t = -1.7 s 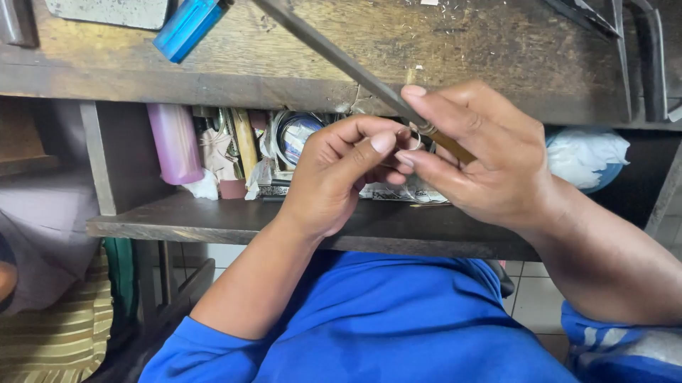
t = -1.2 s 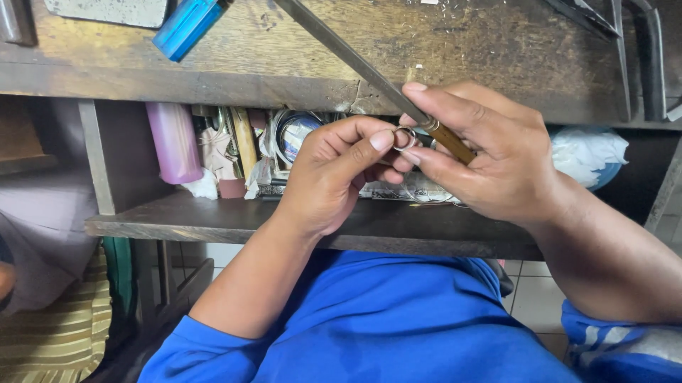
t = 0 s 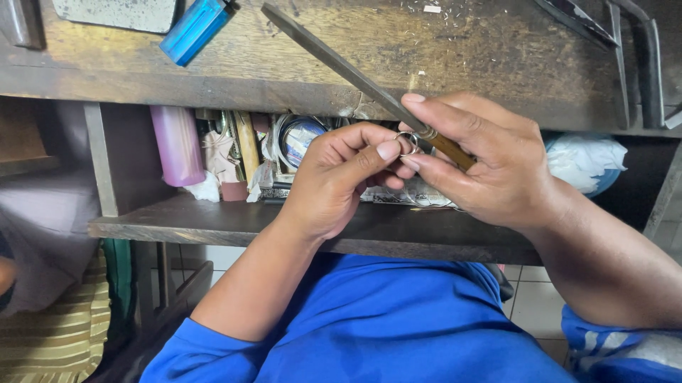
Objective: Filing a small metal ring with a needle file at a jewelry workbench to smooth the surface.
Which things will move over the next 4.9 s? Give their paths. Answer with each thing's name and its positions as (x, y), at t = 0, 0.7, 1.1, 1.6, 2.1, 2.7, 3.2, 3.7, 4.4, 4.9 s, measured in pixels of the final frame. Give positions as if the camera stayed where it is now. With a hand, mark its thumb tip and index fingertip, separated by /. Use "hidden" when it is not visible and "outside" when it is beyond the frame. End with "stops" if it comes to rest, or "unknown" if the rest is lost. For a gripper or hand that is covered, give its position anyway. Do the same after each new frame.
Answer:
metal file with wooden handle: (365, 85) (365, 81) (364, 84) (362, 87) (370, 79) (383, 57) (422, 132) (414, 137) (382, 126) (381, 130)
small metal ring: (406, 144) (405, 140) (405, 143) (402, 145) (403, 139) (354, 118) stops
left hand: (395, 146)/(407, 154) (393, 144)/(405, 149) (395, 145)/(410, 151) (396, 144)/(413, 151) (391, 143)/(402, 145) (346, 125)/(353, 126) (346, 121)/(353, 127) (345, 121)/(353, 125) stops
right hand: (405, 152)/(420, 99) (408, 150)/(419, 99) (403, 153)/(415, 100) (400, 154)/(412, 102) (407, 146)/(414, 95) (425, 117)/(427, 81) (466, 160)/(450, 139) (464, 158)/(444, 140) (433, 147)/(411, 127) (426, 158)/(411, 133)

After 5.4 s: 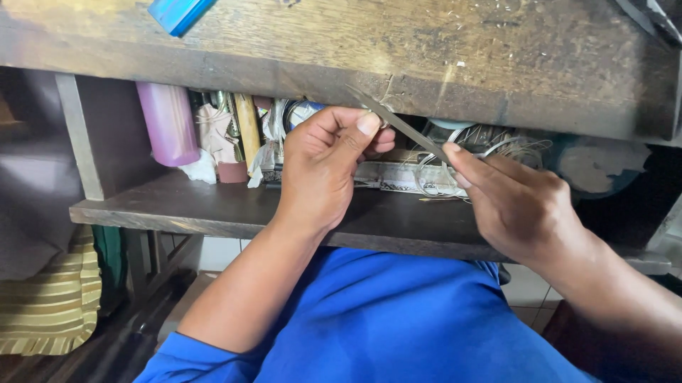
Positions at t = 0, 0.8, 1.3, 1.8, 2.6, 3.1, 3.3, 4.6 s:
metal file with wooden handle: (426, 145) (406, 123) (397, 107) (358, 101) (435, 149) (430, 151) (404, 120) outside
small metal ring: (378, 119) (380, 118) (388, 129) (409, 157) (381, 121) (383, 121) (383, 119) (406, 150)
left hand: (372, 120)/(376, 124) (373, 121)/(377, 125) (377, 133)/(385, 136) (395, 158)/(403, 160) (376, 127)/(381, 128) (378, 124)/(382, 129) (378, 123)/(382, 127) (399, 150)/(405, 157)
right hand: (472, 171)/(456, 150) (447, 158)/(440, 130) (449, 159)/(443, 128) (414, 163)/(409, 125) (475, 178)/(467, 155) (473, 176)/(456, 155) (444, 156)/(433, 128) (577, 94)/(592, 10)

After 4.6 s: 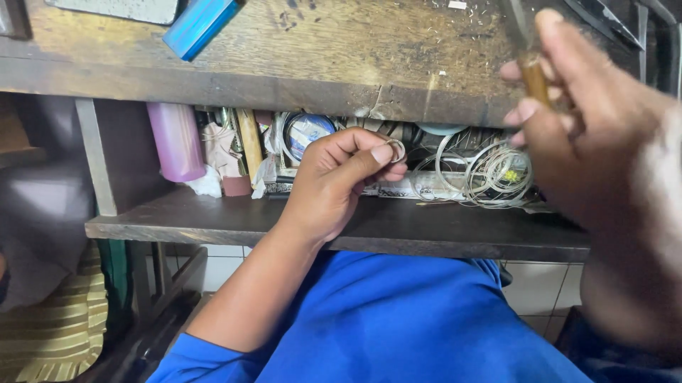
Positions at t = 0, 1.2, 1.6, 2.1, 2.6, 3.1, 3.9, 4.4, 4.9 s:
metal file with wooden handle: (517, 13) (498, 20) (343, 121) (505, 12) (456, 92) (426, 141) (418, 110) (438, 152) (409, 139)
small metal ring: (393, 151) (374, 140) (396, 170) (383, 145) (381, 149) (371, 128) stops
left hand: (387, 151)/(393, 157) (367, 143)/(372, 145) (389, 161)/(391, 173) (379, 148)/(383, 152) (377, 149)/(382, 153) (362, 130)/(374, 134) (362, 130)/(367, 132) stops
right hand: (539, 92)/(541, 20) (562, 110)/(546, 50) (394, 175)/(389, 135) (529, 70)/(502, 2) (537, 84)/(511, 27) (479, 198)/(462, 158) (465, 166)/(455, 128) (476, 180)/(463, 156) (457, 166)/(437, 144)

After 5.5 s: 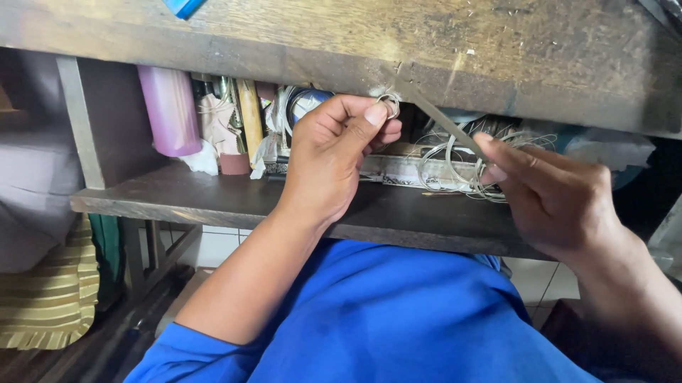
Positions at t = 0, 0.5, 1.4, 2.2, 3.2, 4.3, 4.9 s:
metal file with wooden handle: (460, 136) (431, 135) (432, 141) (398, 83) (459, 138) (433, 148) (377, 70)
small metal ring: (388, 105) (386, 107) (388, 109) (399, 123) (389, 107) (388, 106) (422, 142)
left hand: (380, 112)/(385, 114) (379, 109)/(380, 113) (380, 111)/(381, 115) (389, 126)/(396, 126) (378, 112)/(382, 117) (377, 108)/(384, 115) (407, 148)/(417, 157)
right hand: (505, 162)/(488, 142) (475, 165)/(463, 142) (481, 173)/(462, 150) (454, 142)/(448, 108) (493, 175)/(486, 140) (476, 184)/(466, 157) (415, 150)/(432, 97)

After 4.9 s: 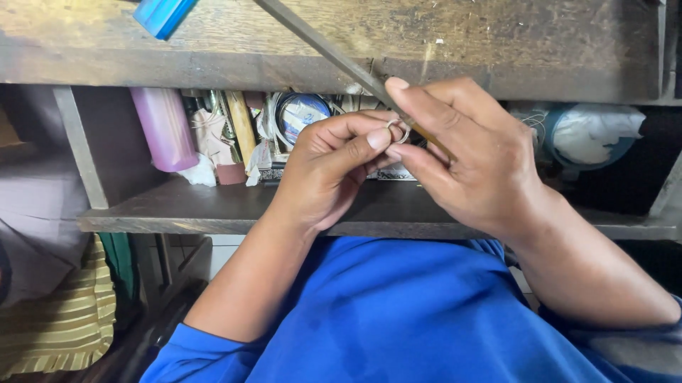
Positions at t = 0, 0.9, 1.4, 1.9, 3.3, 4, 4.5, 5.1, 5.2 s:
metal file with wooden handle: (346, 66) (427, 132) (413, 134) (411, 47) (405, 70) stops
small metal ring: (397, 131) (366, 100) (365, 99) (401, 133) (412, 144) stops
left hand: (384, 138)/(394, 145) (358, 105)/(363, 110) (356, 104)/(364, 110) (392, 136)/(402, 139) (400, 154)/(413, 136) (402, 159)/(405, 133) stops
right hand: (393, 139)/(400, 86) (466, 166)/(457, 135) (462, 161)/(441, 140) (429, 145)/(452, 84) (421, 146)/(446, 98) stops

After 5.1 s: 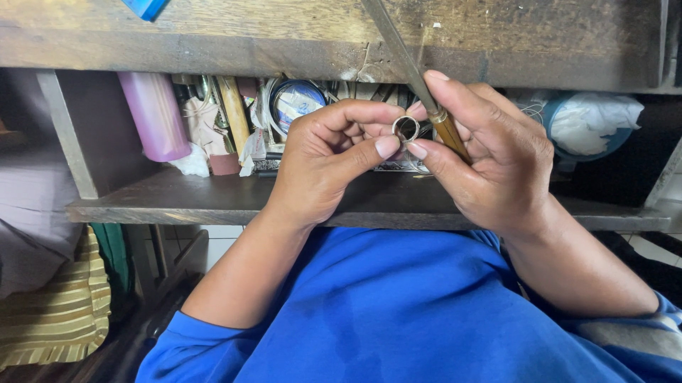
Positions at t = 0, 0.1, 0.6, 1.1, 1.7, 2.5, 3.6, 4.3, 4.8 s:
metal file with wooden handle: (401, 54) (400, 55) (403, 55) (393, 52) (425, 102) (413, 118) (366, 78) (407, 124) (343, 37)
small metal ring: (406, 129) (406, 129) (408, 129) (405, 125) (360, 83) (358, 81) (358, 83) (359, 81) (389, 107)
left hand: (395, 144)/(400, 116) (395, 145)/(399, 116) (396, 143)/(403, 121) (394, 137)/(406, 131) (354, 90)/(360, 92) (351, 83)/(359, 90) (351, 85)/(357, 91) (350, 85)/(358, 94) (377, 115)/(386, 115)
right hand: (412, 134)/(439, 78) (411, 133)/(439, 78) (413, 131)/(438, 79) (408, 130)/(430, 76) (464, 137)/(452, 110) (459, 147)/(443, 124) (422, 120)/(403, 88) (453, 154)/(433, 128) (388, 123)/(399, 66)

